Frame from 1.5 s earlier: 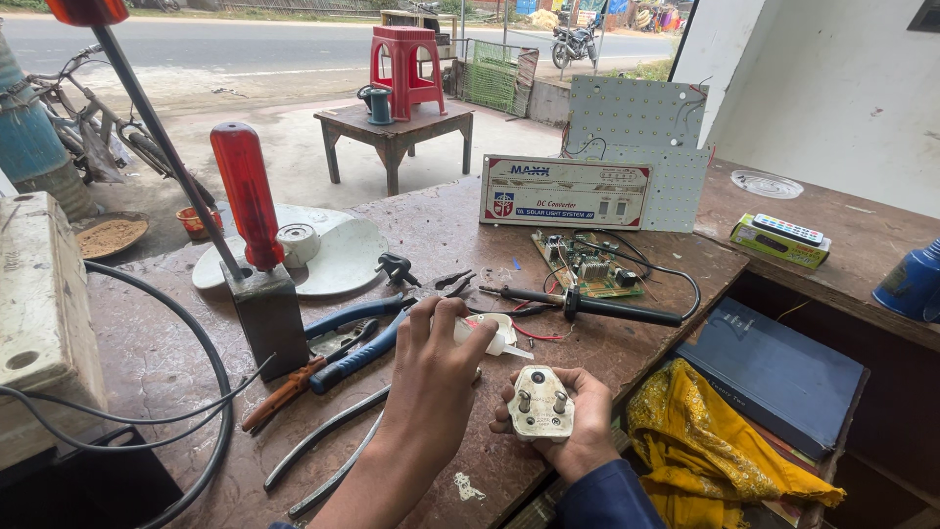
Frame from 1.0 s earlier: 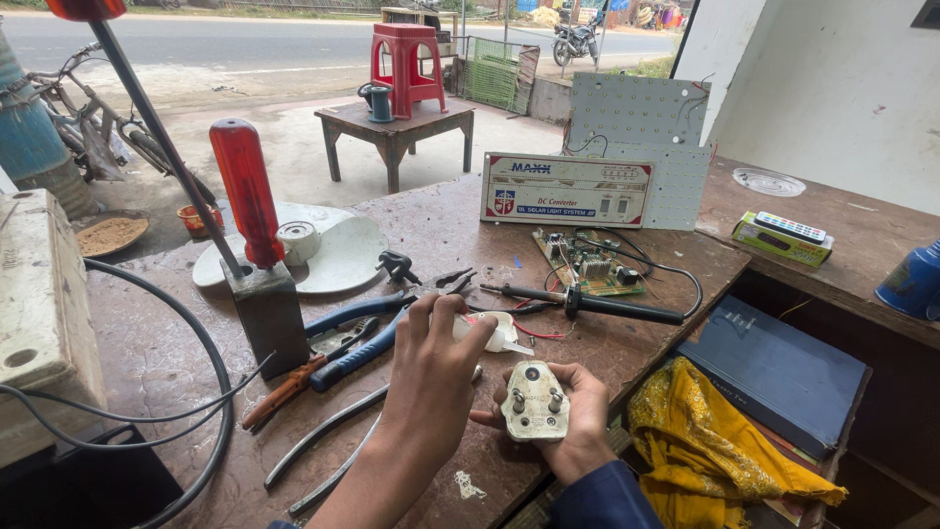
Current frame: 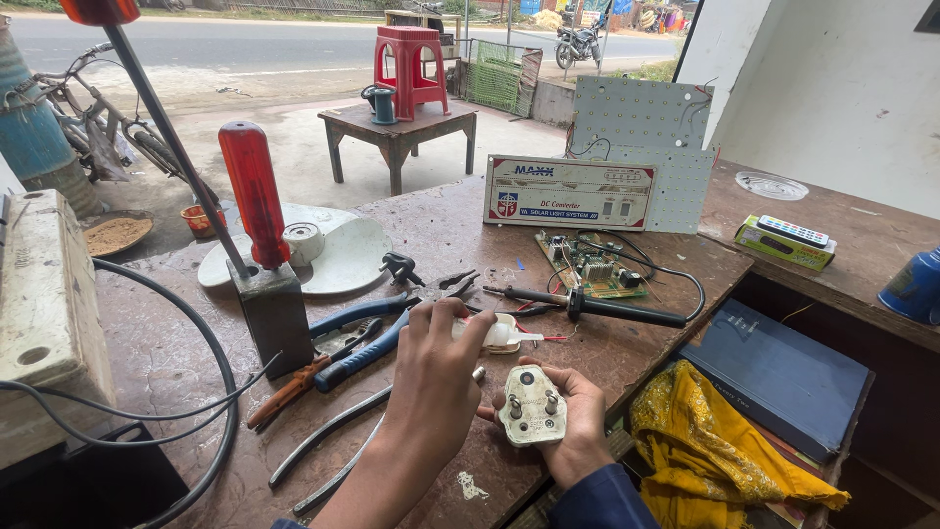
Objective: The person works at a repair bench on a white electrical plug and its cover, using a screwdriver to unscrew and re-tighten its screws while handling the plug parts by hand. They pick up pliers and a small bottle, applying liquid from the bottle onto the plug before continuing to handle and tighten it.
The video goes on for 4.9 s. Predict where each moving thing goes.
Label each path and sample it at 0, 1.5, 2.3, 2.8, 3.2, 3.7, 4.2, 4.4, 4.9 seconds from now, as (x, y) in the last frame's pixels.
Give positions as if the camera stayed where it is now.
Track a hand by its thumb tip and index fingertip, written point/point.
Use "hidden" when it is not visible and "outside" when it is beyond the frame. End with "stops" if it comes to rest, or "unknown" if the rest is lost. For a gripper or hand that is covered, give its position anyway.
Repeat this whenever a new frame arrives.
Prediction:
white three-pin electrical plug: (532, 406) (546, 412) (534, 417) (551, 405) (554, 402) (552, 403) (544, 399) (548, 401) (556, 405)
small white plastic nozzle bottle: (483, 332) (483, 353) stops
left hand: (454, 371)/(485, 318) (492, 376)/(479, 338) (483, 413)/(430, 345) (570, 442)/(507, 387) (549, 439)/(519, 388) (529, 434)/(519, 378) (564, 437)/(518, 368) (557, 445)/(514, 381) (558, 452)/(526, 387)
right hand: (550, 372)/(521, 359) (554, 379)/(522, 369) (556, 383)/(536, 363) (568, 383)/(552, 364) (573, 379)/(539, 360) (575, 389)/(547, 359) (573, 395)/(533, 373) (582, 386)/(532, 373) (589, 393)/(549, 381)

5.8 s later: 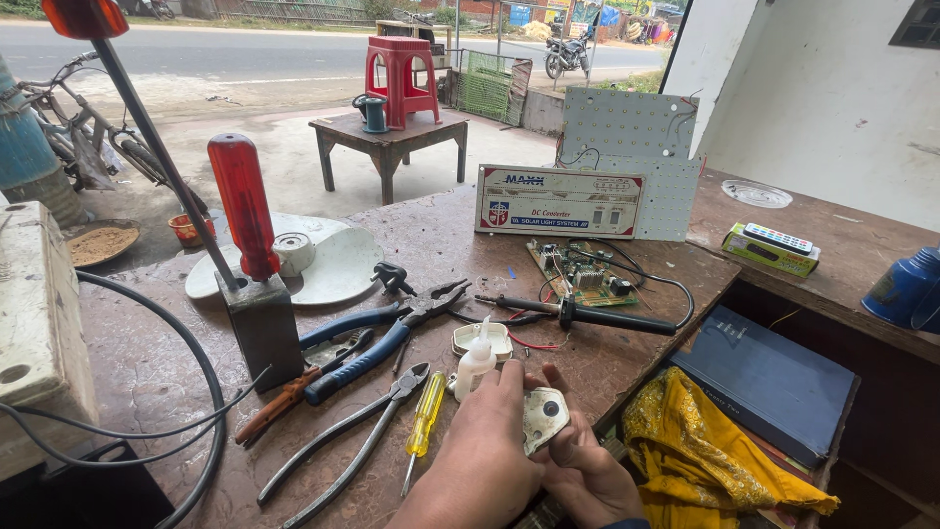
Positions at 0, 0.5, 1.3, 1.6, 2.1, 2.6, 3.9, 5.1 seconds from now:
left hand: (547, 462)/(525, 381) (513, 477)/(518, 388) (528, 486)/(516, 382) (543, 477)/(514, 378) (547, 467)/(519, 382) (539, 443)/(512, 392) (534, 455)/(512, 386) (536, 461)/(514, 394)
right hand: (571, 427)/(548, 376) (539, 436)/(541, 380) (559, 420)/(550, 363) (567, 408)/(550, 368) (579, 402)/(551, 372) (567, 406)/(558, 366) (556, 439)/(547, 377) (563, 432)/(547, 371)

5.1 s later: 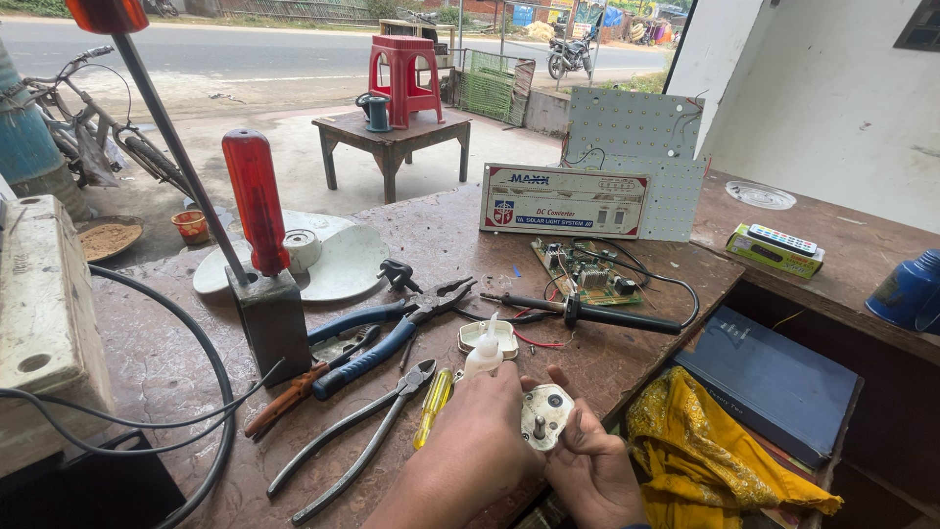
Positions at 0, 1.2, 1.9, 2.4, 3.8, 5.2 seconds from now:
left hand: (539, 459)/(517, 393) (543, 451)/(552, 392) (539, 449)/(546, 398) (535, 452)/(537, 374) (542, 454)/(523, 378) (513, 463)/(516, 372)
right hand: (565, 431)/(550, 370) (572, 412)/(541, 385) (569, 410)/(542, 382) (576, 412)/(550, 385) (568, 425)/(553, 376) (507, 460)/(555, 377)

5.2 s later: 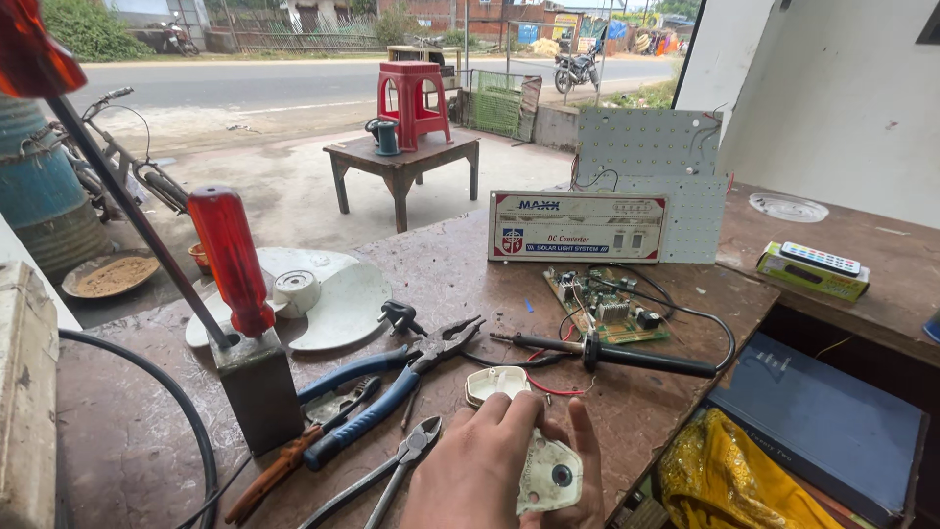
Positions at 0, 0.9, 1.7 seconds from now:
left hand: (533, 523)/(531, 417) outside/(512, 420) outside/(518, 429)
right hand: (526, 512)/(575, 414) (562, 483)/(564, 402) (579, 464)/(558, 412)

